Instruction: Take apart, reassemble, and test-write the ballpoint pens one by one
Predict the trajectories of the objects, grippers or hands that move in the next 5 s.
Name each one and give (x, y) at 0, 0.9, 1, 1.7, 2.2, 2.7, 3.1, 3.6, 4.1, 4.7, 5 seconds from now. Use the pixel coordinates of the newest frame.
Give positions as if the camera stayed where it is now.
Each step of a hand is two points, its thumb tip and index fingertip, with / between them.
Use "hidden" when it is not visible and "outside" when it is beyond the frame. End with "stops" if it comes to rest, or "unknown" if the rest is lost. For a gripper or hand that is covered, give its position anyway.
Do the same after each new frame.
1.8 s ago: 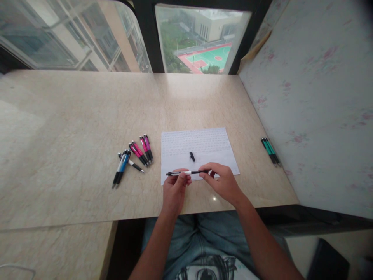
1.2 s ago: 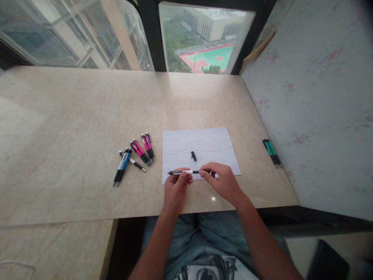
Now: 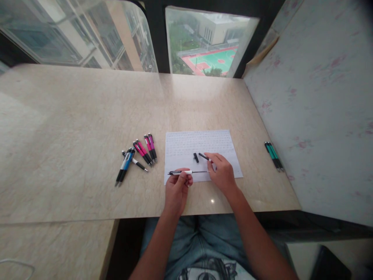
white pen barrel with black clicker: (181, 173) (182, 172) (182, 172) (180, 171) (180, 171) (183, 171) (179, 171) (179, 171) (187, 172) stops
thin black ink refill: (200, 172) (202, 172) (202, 172) (200, 173) (200, 172) (201, 175) (219, 167) (206, 158) stops
small metal spring: hidden hidden hidden (207, 174) (205, 157) (205, 159) (205, 159) hidden hidden hidden hidden
left hand: (186, 172)/(187, 171) (187, 172)/(189, 171) (187, 172)/(189, 171) (186, 172)/(187, 171) (185, 172)/(186, 170) (188, 172)/(189, 171) (184, 172)/(186, 170) (185, 171)/(186, 171) (192, 175)/(192, 172) stops
right hand: (211, 162)/(203, 155) (205, 160)/(201, 159) (206, 158)/(202, 159) (208, 175)/(207, 177) (206, 156)/(203, 156) (206, 177)/(205, 180) (225, 174)/(223, 177) (208, 161)/(208, 164) (198, 174)/(197, 182) (202, 174)/(197, 175) (201, 175)/(198, 175)

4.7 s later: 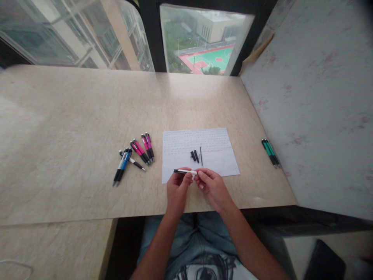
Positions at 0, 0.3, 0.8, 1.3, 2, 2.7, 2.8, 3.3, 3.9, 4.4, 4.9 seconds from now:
white pen barrel with black clicker: (185, 171) (185, 171) (183, 171) (183, 171) (188, 174) (202, 164) (211, 158) (212, 154) (212, 154) (212, 153) (203, 163)
left hand: (191, 173)/(190, 171) (190, 173)/(190, 172) (187, 172)/(187, 170) (187, 173)/(188, 170) (187, 173)/(189, 173) (190, 173)/(190, 169) (190, 173)/(191, 170) (189, 173)/(192, 172) (203, 181)/(206, 187) (198, 178)/(201, 183) (195, 176)/(197, 174)
right hand: (198, 172)/(194, 173) (197, 173)/(195, 173) (208, 157)/(205, 158) (207, 159)/(203, 163) (197, 174)/(196, 186) (204, 174)/(206, 181) (211, 167)/(214, 173) (213, 163)/(218, 170) (207, 179)/(215, 189) (214, 163)/(217, 161) (212, 166)/(209, 173)

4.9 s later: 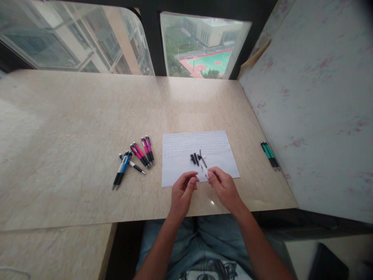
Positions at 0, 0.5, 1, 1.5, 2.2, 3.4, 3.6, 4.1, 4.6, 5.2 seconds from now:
white pen barrel with black clicker: (203, 166) (185, 173) (183, 174) (179, 172) stops
thin black ink refill: (201, 156) (201, 156) (201, 159) (202, 166) (199, 177) (193, 175) (204, 176) (199, 164) stops
small white plastic cam: (205, 157) (205, 157) (205, 157) (205, 157) (205, 157) (205, 157) (205, 157) (205, 157) (205, 157) (191, 173)
left hand: (195, 179)/(198, 177) (185, 175)/(188, 176) (185, 174)/(187, 175) (180, 173)/(182, 174) stops
right hand: (212, 169)/(210, 176) (206, 171)/(207, 171) (205, 166)/(206, 168) (213, 176)/(211, 173) (212, 178)/(209, 176) (198, 178)/(198, 182) (217, 179)/(217, 183) (209, 166)/(211, 171) (206, 157)/(204, 159) (192, 176)/(190, 176)

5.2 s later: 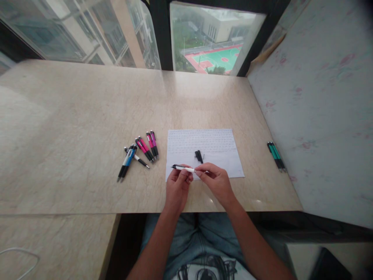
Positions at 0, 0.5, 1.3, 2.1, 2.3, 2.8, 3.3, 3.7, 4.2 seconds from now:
thin black ink refill: (202, 161) (202, 161) (211, 167) (204, 171) (201, 173) (196, 171) (197, 168) stops
small metal spring: hidden (205, 156) (205, 156) (205, 156) (205, 156) (205, 156) (211, 164) (210, 167) (212, 167)
right hand: (197, 173)/(194, 172) (206, 171)/(208, 170) (220, 180)/(218, 177) (216, 173)/(212, 172) (211, 174)/(205, 168) (209, 157)/(207, 151) (213, 165)/(214, 165) (214, 170)/(216, 168) (217, 170)/(218, 169)

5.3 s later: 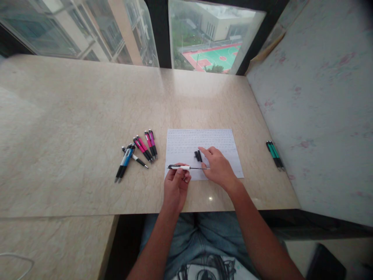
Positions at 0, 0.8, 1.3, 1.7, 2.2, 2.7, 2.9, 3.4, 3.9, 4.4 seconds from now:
white pen barrel with black clicker: (180, 167) (180, 166) (180, 167) (183, 168) (185, 169) stops
black pen front tube: (200, 156) (211, 157) (217, 170) (202, 169) (203, 170) stops
left hand: (183, 169)/(183, 166) (183, 169)/(183, 166) (183, 169)/(184, 166) (187, 170)/(186, 167) (189, 170)/(189, 169) (188, 171)/(188, 169) (191, 173)/(190, 170) stops
right hand: (204, 163)/(199, 149) (214, 160)/(213, 160) (222, 173)/(220, 172) (208, 172)/(205, 172) (207, 170)/(207, 173) (207, 173)/(206, 173) (208, 168)/(212, 180) (209, 170)/(209, 175) (207, 172)/(209, 174) (207, 172)/(210, 180)

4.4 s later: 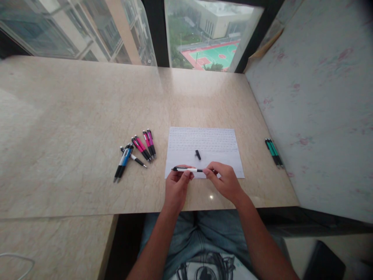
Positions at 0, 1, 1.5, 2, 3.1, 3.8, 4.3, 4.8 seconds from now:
black rubber grip sleeve: (198, 155) (198, 155) (198, 155) (212, 159) (200, 170) stops
silver pen tip cone: (196, 156) (196, 156) (196, 156) (196, 156) (194, 156) (214, 171) (210, 170) (211, 170)
right hand: (205, 170)/(208, 178) (209, 164)/(211, 153) (201, 162)/(202, 155) (216, 163)/(216, 161) (193, 159)/(191, 156) (215, 172)/(214, 173) (212, 172)/(210, 171) (211, 170)/(210, 175)

